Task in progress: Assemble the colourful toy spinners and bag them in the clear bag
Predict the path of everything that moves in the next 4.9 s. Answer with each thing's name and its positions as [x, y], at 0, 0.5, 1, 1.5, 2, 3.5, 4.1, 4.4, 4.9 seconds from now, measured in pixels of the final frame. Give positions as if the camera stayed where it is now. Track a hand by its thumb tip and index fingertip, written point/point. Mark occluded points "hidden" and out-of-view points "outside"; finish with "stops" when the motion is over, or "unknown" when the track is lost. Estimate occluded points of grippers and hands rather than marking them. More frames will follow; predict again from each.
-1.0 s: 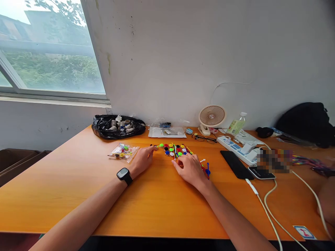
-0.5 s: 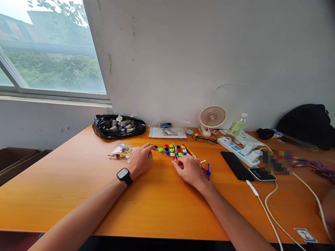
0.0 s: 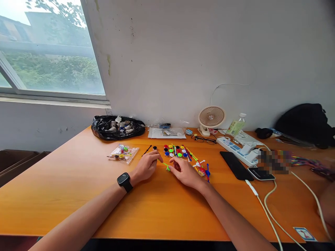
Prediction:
green spinner arrow: [164, 165] [164, 164] [165, 165] [168, 170] [170, 172] stops
black spinner arrow: [147, 151] [147, 151] [147, 151] [147, 151] [147, 151] hidden [149, 150] [149, 144] [150, 145]
left hand: [155, 159]/[163, 163] [156, 158]/[160, 160] [163, 165]/[166, 164] [163, 172]/[169, 173] [164, 172]/[169, 173] [154, 153]/[154, 150] [147, 151]/[148, 152] [147, 147]/[150, 147] [150, 146]/[151, 144]
right hand: [169, 167]/[170, 165] [168, 171]/[168, 171] [168, 165]/[169, 165] [169, 169]/[170, 167] [172, 163]/[174, 163] [179, 150]/[179, 162] [176, 153]/[175, 165] stops

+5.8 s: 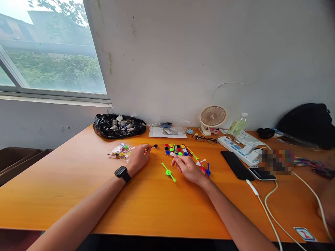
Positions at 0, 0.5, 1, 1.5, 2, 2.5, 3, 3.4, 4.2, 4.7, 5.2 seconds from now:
green spinner arrow: [168, 172] [168, 172] [168, 172] [168, 172] [168, 172] [168, 172] [168, 172] [168, 172] [168, 172] [168, 172] [190, 170]
green round spinner base: [168, 173] [168, 173] [168, 173] [168, 173] [168, 173] [168, 173] [168, 173] [168, 173] [168, 173] [168, 173] [189, 170]
black spinner arrow: [151, 147] [152, 147] [151, 149] [154, 156] [163, 164] [165, 164] stops
black round spinner base: [155, 146] [155, 146] [156, 150] [157, 158] [166, 169] [164, 169] [166, 170] [167, 167] stops
bunch of colourful assembled spinners: [204, 168] [204, 168] [204, 168] [204, 168] [204, 168] [204, 168] [204, 168] [204, 168] [204, 168] [204, 168] [198, 175]
left hand: [149, 149]/[152, 148] [149, 150]/[151, 149] [147, 149]/[151, 149] [148, 151]/[151, 154] [157, 160]/[160, 163] [163, 164]/[167, 165] [163, 168]/[167, 168] [164, 169]/[170, 169] [163, 158]/[165, 156] [158, 152]/[160, 153] [161, 154]/[162, 155]
right hand: [174, 155]/[173, 166] [172, 157]/[172, 168] [170, 161]/[171, 165] [173, 172]/[172, 175] [173, 168]/[171, 166] [168, 165]/[168, 165] [169, 168]/[170, 166] [171, 164]/[172, 164] [173, 157]/[174, 164] [191, 144]/[194, 150] [200, 183]/[194, 171]

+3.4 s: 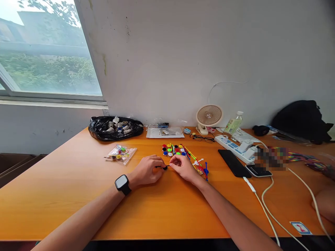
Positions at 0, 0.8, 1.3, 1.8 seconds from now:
green spinner arrow: [167, 173] [167, 173] [167, 173] [189, 170]
green round spinner base: [166, 174] [166, 174] [166, 174] [188, 170]
bunch of colourful assembled spinners: [202, 169] [202, 169] [202, 169] [197, 175]
left hand: [162, 170]/[168, 170] [161, 159]/[163, 156] [156, 153]/[158, 154] [159, 155]/[160, 156]
right hand: [169, 164]/[170, 164] [171, 157]/[172, 164] [189, 144]/[192, 149] [199, 182]/[192, 171]

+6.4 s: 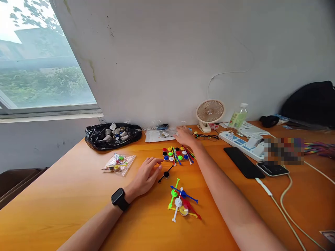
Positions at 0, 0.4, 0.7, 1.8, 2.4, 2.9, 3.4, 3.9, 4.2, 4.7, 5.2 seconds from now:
clear plastic bag: [172, 133] [171, 135] [166, 140] [155, 134] [154, 148] [155, 144] [157, 138] [157, 138] [157, 138] [157, 137] [161, 136]
left hand: [161, 167]/[165, 163] [160, 123]/[156, 112] [162, 128]/[161, 129] [134, 111]/[152, 125] [160, 145]/[166, 158] [157, 141]/[169, 139] [156, 137]/[167, 133] [157, 136]/[167, 134] [156, 135]/[167, 134] [156, 135]/[167, 134] [155, 138]/[168, 134]
right hand: [175, 134]/[174, 132] [175, 122]/[174, 117] [166, 126]/[165, 121] [168, 137]/[167, 137] [164, 144]/[159, 143] [166, 144]/[165, 143] [165, 137]/[167, 136] [164, 143]/[160, 143] [166, 140]/[162, 139] [168, 144]/[162, 144] [165, 135]/[161, 131]

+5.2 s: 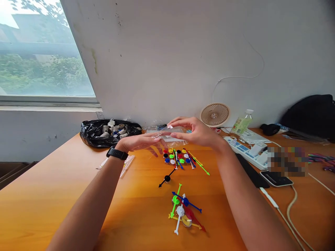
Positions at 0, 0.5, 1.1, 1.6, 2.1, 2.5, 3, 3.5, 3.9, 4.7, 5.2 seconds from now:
clear plastic bag: [166, 137] [163, 135] [163, 142] [168, 140] [165, 137] [163, 129] [167, 130] [167, 127] stops
left hand: [160, 139]/[172, 135] [158, 138]/[170, 130] [159, 155]/[173, 134] [161, 148]/[173, 135] [151, 151]/[164, 133] [150, 127]/[150, 129] [151, 114]/[159, 118] [151, 113]/[159, 118] [151, 112]/[159, 115] [150, 112]/[155, 118] [158, 127]/[160, 126]
right hand: [172, 136]/[167, 131] [175, 148]/[169, 140] [172, 153]/[166, 154] [173, 153]/[162, 145] [178, 142]/[165, 138] [180, 137]/[170, 132] [163, 146]/[156, 122] [165, 154]/[157, 119] [166, 153]/[157, 119] [167, 148]/[162, 115] [170, 140]/[160, 119]

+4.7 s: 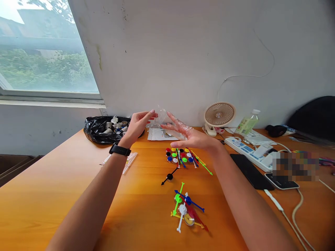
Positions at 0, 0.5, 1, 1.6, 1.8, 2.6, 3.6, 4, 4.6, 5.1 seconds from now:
green spinner arrow: [178, 198] [178, 198] [178, 198] [178, 198] [178, 198] [178, 198] [178, 198] [178, 198] [179, 199] [172, 176]
green round spinner base: [178, 198] [178, 198] [178, 198] [178, 198] [178, 198] [178, 198] [178, 198] [178, 198] [179, 199] [171, 176]
black spinner arrow: [170, 176] [170, 176] [170, 176] [170, 176] [170, 176] [170, 176] [167, 137] [148, 121] [150, 128] [152, 132]
black round spinner base: [170, 176] [170, 176] [170, 176] [170, 176] [170, 176] [170, 176] [167, 138] hidden hidden hidden
clear plastic bag: [173, 124] [174, 126] [161, 145] [163, 141] [161, 142] [152, 136] [163, 135] [151, 118] [154, 122] [158, 126]
left hand: [155, 110]/[159, 116] [163, 125]/[165, 124] [156, 129]/[170, 132] [167, 150]/[176, 144] [166, 149]/[175, 145] [149, 150]/[156, 137] [160, 146]/[169, 130] [154, 124]/[155, 116] [154, 121]/[156, 122] [157, 128]/[160, 128]
right hand: [172, 147]/[168, 113] [176, 138]/[166, 117] [175, 147]/[172, 147] [174, 143]/[173, 145] [175, 140]/[173, 142] [180, 173]/[174, 170] [177, 131]/[179, 131] [188, 179]/[182, 169] [188, 197]/[182, 186] [176, 174]/[175, 170]

